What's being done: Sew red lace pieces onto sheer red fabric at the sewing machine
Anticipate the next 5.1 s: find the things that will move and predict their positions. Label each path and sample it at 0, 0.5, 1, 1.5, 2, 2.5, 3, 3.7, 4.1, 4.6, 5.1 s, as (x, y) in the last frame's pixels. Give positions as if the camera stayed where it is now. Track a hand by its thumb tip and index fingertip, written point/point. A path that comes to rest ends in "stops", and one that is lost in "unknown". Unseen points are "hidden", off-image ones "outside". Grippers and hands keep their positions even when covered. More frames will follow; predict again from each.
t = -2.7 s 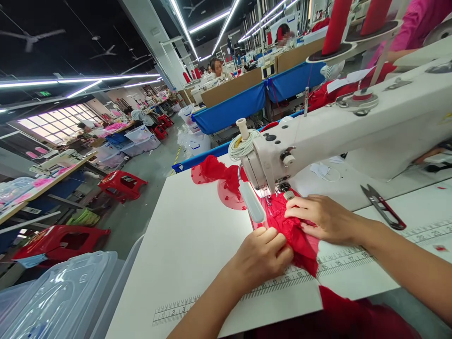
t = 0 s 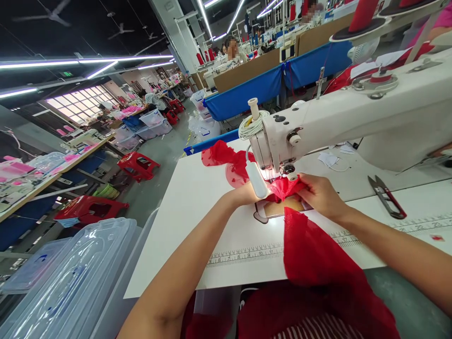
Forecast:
red lace piece on sheer fabric: (284, 188) (291, 183) (286, 190) (287, 204) (287, 206) (287, 210) (287, 209) (285, 207) (285, 203) stops
left hand: (269, 193)/(262, 193) (281, 203)/(260, 194) (266, 197)/(264, 204) (269, 199)/(270, 207) (269, 203)/(277, 198) (264, 205)/(275, 200) (265, 204)/(276, 199) (280, 215)/(276, 196) (290, 224)/(277, 194) (292, 229)/(277, 199) (288, 218)/(278, 192)
right hand: (291, 183)/(295, 188) (311, 165)/(306, 175) (302, 182)/(300, 186) (292, 193)/(296, 206) (290, 193)/(292, 206) (299, 195)/(292, 205) (298, 193)/(292, 204) (295, 191)/(287, 198) (294, 188)/(291, 201) (296, 189)/(296, 201) (297, 191)/(296, 199)

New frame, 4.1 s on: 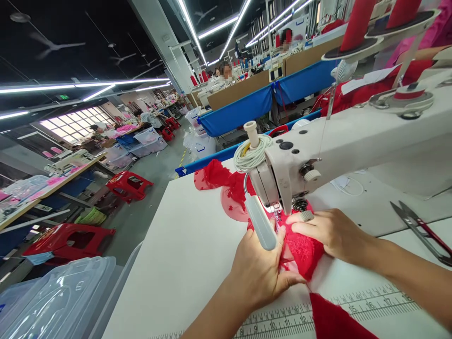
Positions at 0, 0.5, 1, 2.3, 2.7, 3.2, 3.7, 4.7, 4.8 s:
red lace piece on sheer fabric: (299, 245) (300, 245) (298, 242) (295, 233) (294, 227) (292, 223) (293, 225) (300, 240) (301, 239)
left hand: (315, 289)/(287, 230) (319, 297)/(287, 236) (312, 281)/(289, 229) (272, 243)/(280, 247) (283, 242)/(275, 243) (277, 230)/(271, 239) (284, 244)/(271, 243) (279, 242)/(286, 248) (281, 249)/(290, 243)
right hand: (307, 223)/(306, 239) (311, 224)/(312, 239) (311, 225)/(311, 237) (300, 235)/(311, 244) (302, 231)/(315, 245) (307, 222)/(300, 222) (303, 219)/(308, 227) (329, 239)/(309, 244) (331, 241)/(316, 247)

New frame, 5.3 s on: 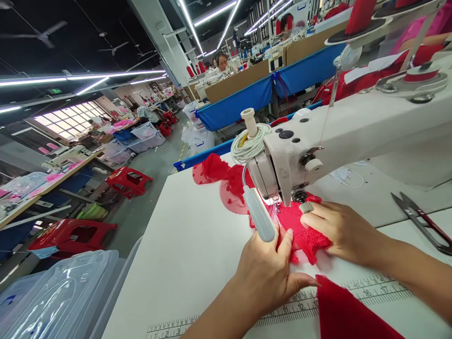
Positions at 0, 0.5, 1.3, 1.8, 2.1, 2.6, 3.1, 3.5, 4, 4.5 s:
red lace piece on sheer fabric: (298, 230) (298, 230) (297, 227) (296, 227) (295, 228) (293, 225) (291, 212) (287, 212) (287, 212) (289, 218)
rounded red fabric piece: (346, 313) (346, 313) (346, 313) (346, 313) (346, 313) (346, 313) (338, 307) (338, 301) stops
left hand: (327, 294)/(291, 234) (326, 291)/(291, 231) (312, 273)/(285, 224) (315, 279)/(284, 224) (314, 281)/(284, 227) (303, 257)/(283, 222) (273, 226)/(282, 227) (282, 229)/(283, 232) (283, 225)/(280, 243) (283, 231)/(282, 237)
right hand: (322, 231)/(318, 236) (321, 229)/(318, 233) (322, 226)/(316, 229) (323, 223)/(314, 229) (322, 222)/(312, 228) (324, 221)/(309, 224) (298, 229)/(291, 226) (295, 220)/(295, 226) (297, 224)/(289, 220) (302, 218)/(299, 225)

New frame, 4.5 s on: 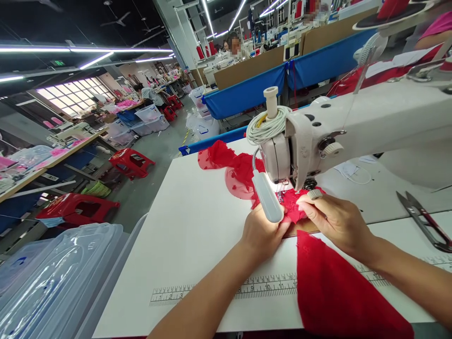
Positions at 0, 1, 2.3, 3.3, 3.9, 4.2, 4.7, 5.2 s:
red lace piece on sheer fabric: (292, 205) (294, 204) (296, 205) (293, 200) (293, 197) (292, 194) stops
rounded red fabric piece: (338, 285) (338, 285) (338, 285) (338, 285) (338, 285) (324, 267) (325, 270) (321, 271)
left hand: (285, 217)/(283, 223) (286, 219)/(283, 225) (321, 262)/(290, 218) (319, 261)/(289, 215) (309, 250)/(284, 209) (315, 257)/(287, 208) (294, 241)/(289, 218) (280, 236)/(289, 220)
right hand: (306, 206)/(303, 212) (323, 210)/(309, 214) (324, 205)/(325, 220) (321, 200)/(321, 215) (320, 199)/(314, 211) (310, 212)/(293, 215) stops

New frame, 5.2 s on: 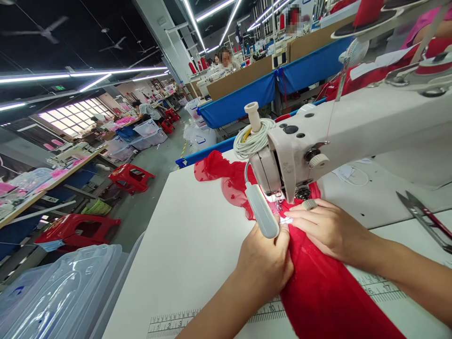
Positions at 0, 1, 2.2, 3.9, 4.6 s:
red lace piece on sheer fabric: (290, 202) (292, 201) (253, 182) (243, 193) (243, 193)
rounded red fabric piece: (325, 290) (323, 288) (295, 264) (320, 300) (330, 321)
left hand: (281, 249)/(289, 230) (274, 250)/(287, 226) (259, 218)/(257, 195) outside unknown
right hand: (309, 223)/(290, 226) (306, 219)/(292, 225) (308, 217)/(292, 223) (320, 241)/(320, 240) (327, 259)/(309, 243)

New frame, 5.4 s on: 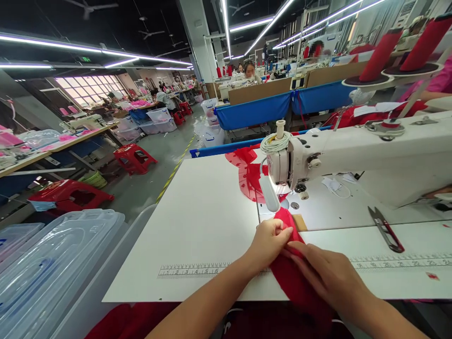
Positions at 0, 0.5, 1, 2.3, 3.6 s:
rounded red fabric piece: (297, 264) (300, 264) (305, 257) (301, 263) (297, 250)
left hand: (298, 226)/(284, 236) (291, 231)/(284, 234) (277, 233)/(276, 228) (274, 228)/(281, 224) (283, 232)/(281, 213)
right hand: (302, 254)/(288, 246) (299, 240)/(300, 222) (311, 227)/(308, 231) (294, 221)/(284, 224) (301, 222)/(281, 216)

